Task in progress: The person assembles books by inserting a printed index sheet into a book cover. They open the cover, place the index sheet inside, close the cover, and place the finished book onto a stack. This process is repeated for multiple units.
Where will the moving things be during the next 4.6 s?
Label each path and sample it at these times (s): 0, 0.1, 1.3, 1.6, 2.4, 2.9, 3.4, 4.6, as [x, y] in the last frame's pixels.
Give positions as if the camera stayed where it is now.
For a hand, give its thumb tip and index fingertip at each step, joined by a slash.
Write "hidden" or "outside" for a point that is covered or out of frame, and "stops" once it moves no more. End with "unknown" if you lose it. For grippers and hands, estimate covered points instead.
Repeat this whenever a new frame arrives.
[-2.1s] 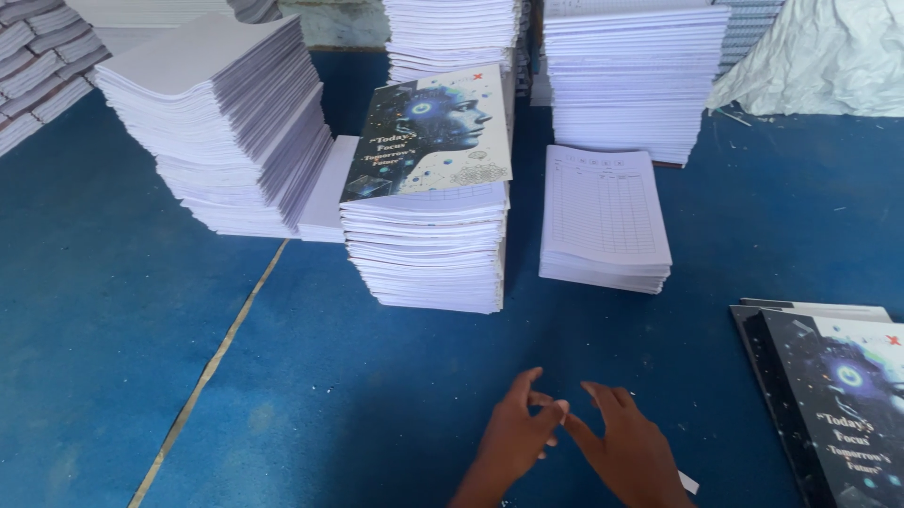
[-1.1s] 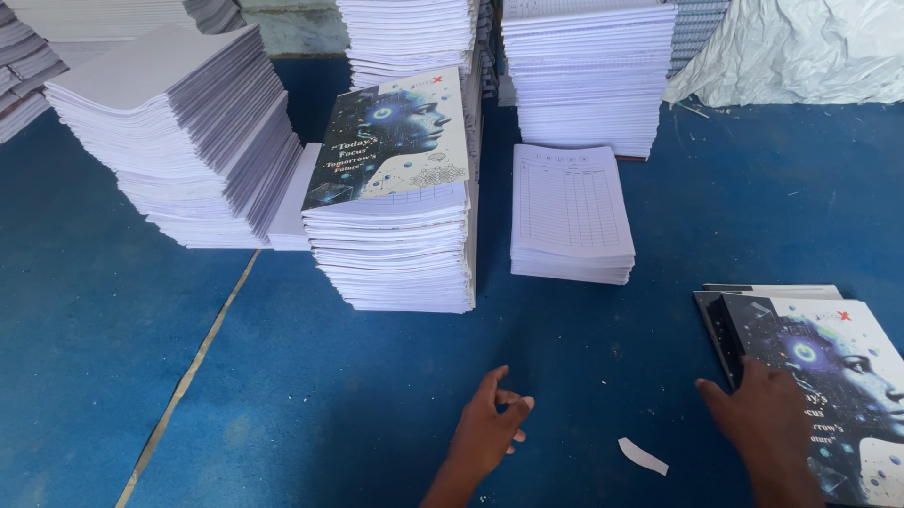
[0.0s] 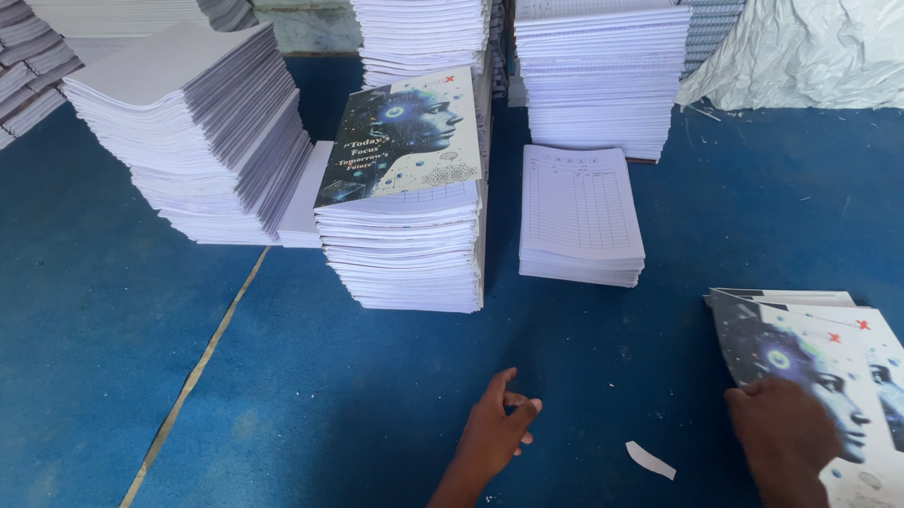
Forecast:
printed book cover with face artwork: [802, 406] [786, 402] [638, 414] [616, 411] [598, 418] [601, 416] [614, 419] [597, 416]
left hand: [537, 401]/[508, 372] [537, 402]/[508, 373] [543, 407]/[543, 404] [538, 407]/[562, 425] [532, 433]/[537, 421] [531, 432]/[538, 424] [544, 437]/[550, 424] [525, 370]/[525, 375]
right hand: [731, 394]/[747, 401] [717, 394]/[733, 398] [569, 421]/[583, 420] [541, 429]/[560, 432] [558, 416]/[565, 421] [640, 409]/[668, 423] [657, 405]/[686, 414] [607, 363]/[588, 380]

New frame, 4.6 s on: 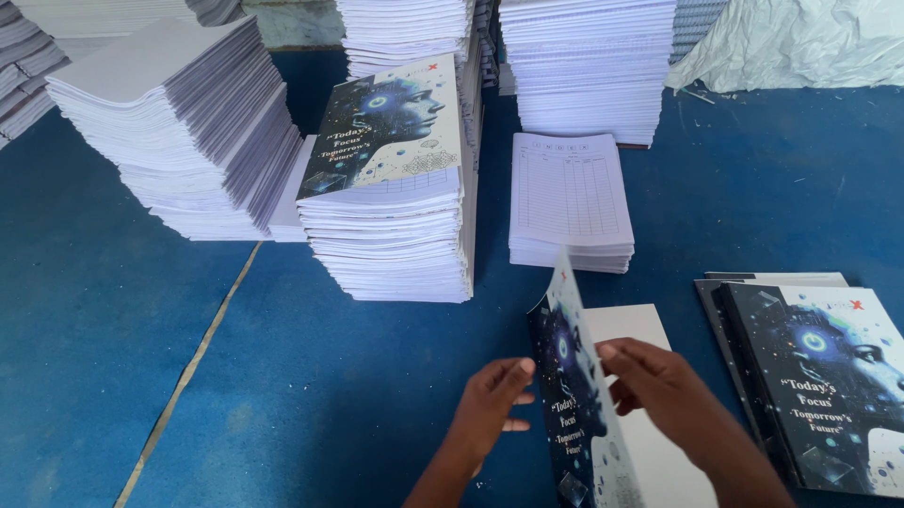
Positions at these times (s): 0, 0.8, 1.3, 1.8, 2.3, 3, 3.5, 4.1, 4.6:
printed book cover with face artwork: [593, 402] [571, 405] [556, 405] [548, 406] [543, 407] [543, 413] [540, 415] stops
left hand: [525, 360]/[525, 365] [478, 328]/[492, 340] [465, 329]/[482, 338] [443, 341]/[441, 356] [421, 370]/[405, 360] [415, 394]/[416, 372] [405, 401]/[408, 377] [490, 346]/[486, 337] [495, 252]/[488, 250]
right hand: [607, 350]/[588, 368] [527, 399]/[555, 380] [524, 410]/[564, 377] [516, 417]/[568, 380] [525, 429]/[567, 381] [539, 439]/[571, 380] [528, 445]/[562, 385] [525, 449]/[555, 395] [524, 462]/[558, 400]

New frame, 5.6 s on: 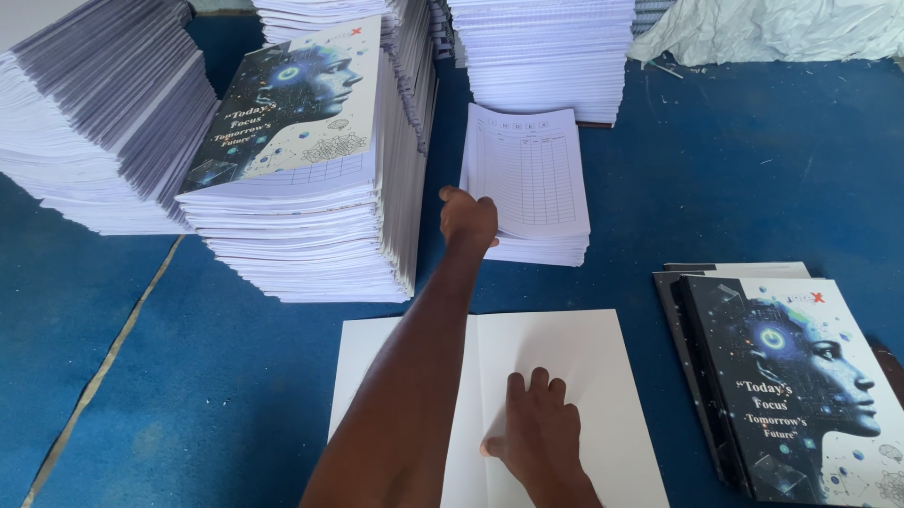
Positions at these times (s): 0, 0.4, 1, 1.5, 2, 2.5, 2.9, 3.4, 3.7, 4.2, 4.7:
printed book cover with face artwork: [483, 413] [484, 414] [489, 418] [479, 426] [479, 426] [479, 426] [479, 426] [479, 426] [479, 426] [488, 412] [467, 444]
bundle of printed index sheets: [525, 171] [526, 169] [535, 197] [536, 253] [545, 290] [569, 321] [579, 325] [584, 346] [590, 364] [587, 367] [581, 369]
left hand: [482, 204]/[446, 196] [474, 225]/[464, 205] [480, 271]/[474, 258] [476, 325]/[482, 307] [482, 369]/[485, 348] [494, 388]/[498, 371] [499, 396]/[504, 379] [448, 374]/[451, 363] [413, 366]/[403, 353] [398, 374]/[357, 357] [403, 349]/[402, 348]
right hand: [487, 455]/[519, 395] [487, 454]/[522, 391] [498, 420]/[532, 375] [565, 354]/[565, 345] [643, 289]/[599, 304] [613, 321]/[604, 326] [616, 335]/[611, 326] [617, 346]/[610, 338] [619, 362]/[619, 353] [617, 367]/[613, 358] [614, 367]/[614, 356]

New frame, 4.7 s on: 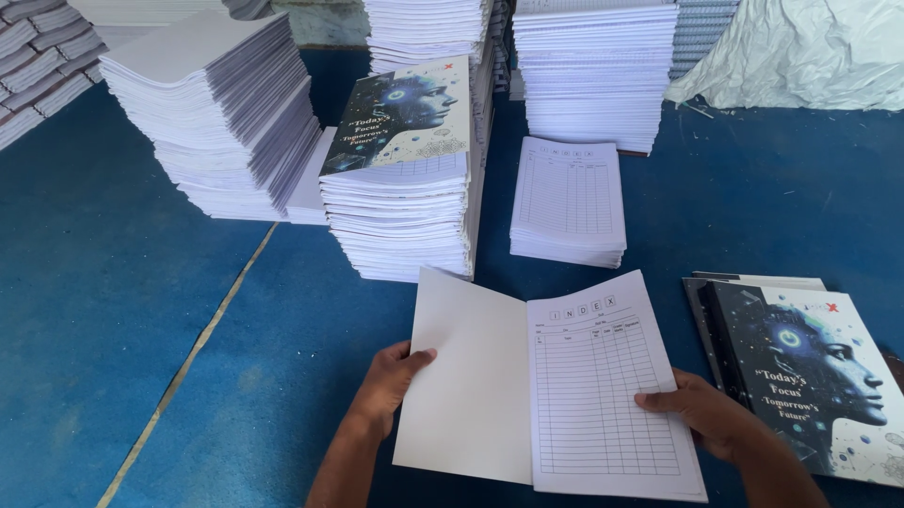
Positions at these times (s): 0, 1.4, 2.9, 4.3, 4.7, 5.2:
printed book cover with face artwork: [520, 388] [503, 379] [541, 369] [569, 387] stops
bundle of printed index sheets: [605, 387] [586, 392] [595, 398] hidden hidden hidden
left hand: [433, 354]/[430, 355] [461, 332]/[495, 349] [493, 376]/[510, 383] [510, 417]/[507, 390] stops
right hand: [636, 392]/[636, 384] [616, 398]/[614, 393] [598, 408]/[596, 403] [619, 389]/[609, 401] [628, 360]/[615, 402] [612, 407]/[629, 385]

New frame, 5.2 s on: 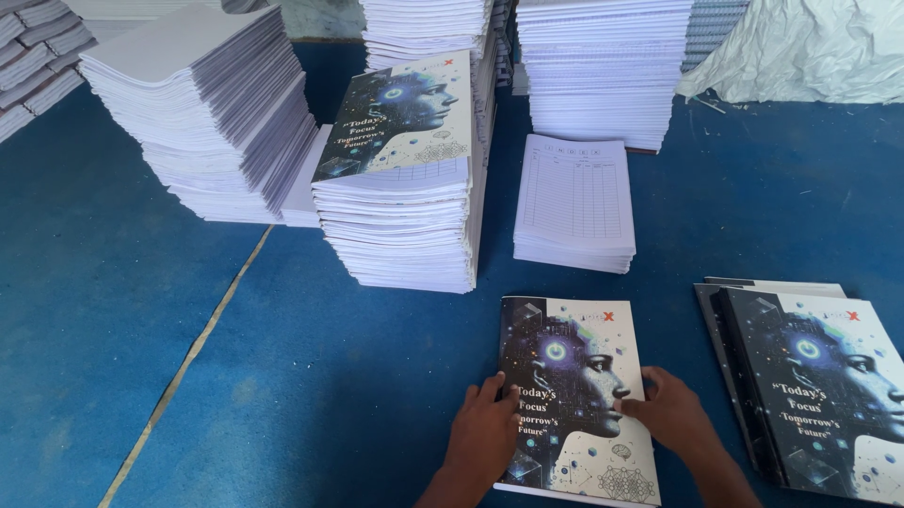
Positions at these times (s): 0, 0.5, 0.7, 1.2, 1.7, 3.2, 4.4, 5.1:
printed book cover with face artwork: [573, 397] [573, 397] [573, 397] [572, 396] [577, 394] [585, 337] [619, 124] [496, 77]
left hand: [516, 419]/[514, 390] [517, 418]/[496, 387] [515, 419]/[490, 389] [521, 410]/[513, 397] [530, 403]/[528, 377] [525, 362]/[529, 341] [551, 356]/[548, 357] [569, 369]/[567, 371]
right hand: [616, 405]/[634, 383] [616, 407]/[645, 374] [615, 410]/[649, 378] [612, 410]/[644, 380] [614, 411]/[644, 381] [655, 399]/[646, 391] [718, 208]/[698, 206] [576, 131]/[562, 129]

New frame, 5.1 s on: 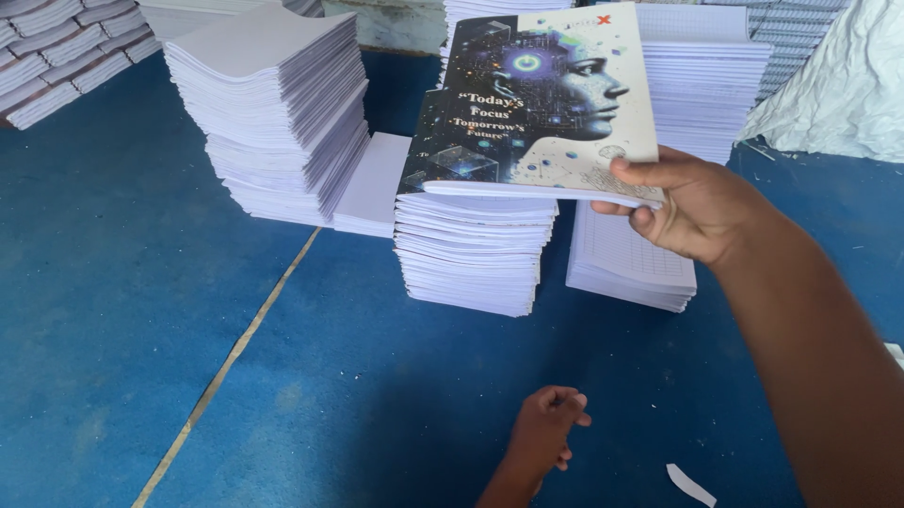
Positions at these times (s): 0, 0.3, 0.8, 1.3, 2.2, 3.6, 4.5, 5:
printed book cover with face artwork: [541, 102] [514, 98] [502, 99] [495, 138] [496, 146] [473, 134] stops
left hand: [581, 398]/[576, 400] [588, 405]/[581, 406] [598, 411]/[586, 410] [609, 417]/[594, 414] [612, 416]/[596, 418] [578, 413]/[570, 415] [542, 415]/[531, 411] [530, 416]/[521, 413]
right hand: [618, 163]/[600, 159] [579, 147]/[567, 143] [549, 138]/[543, 138] [539, 180]/[536, 176] [539, 203]/[573, 181] [619, 387]/[647, 361] [626, 427]/[636, 414] [730, 415]/[763, 409]

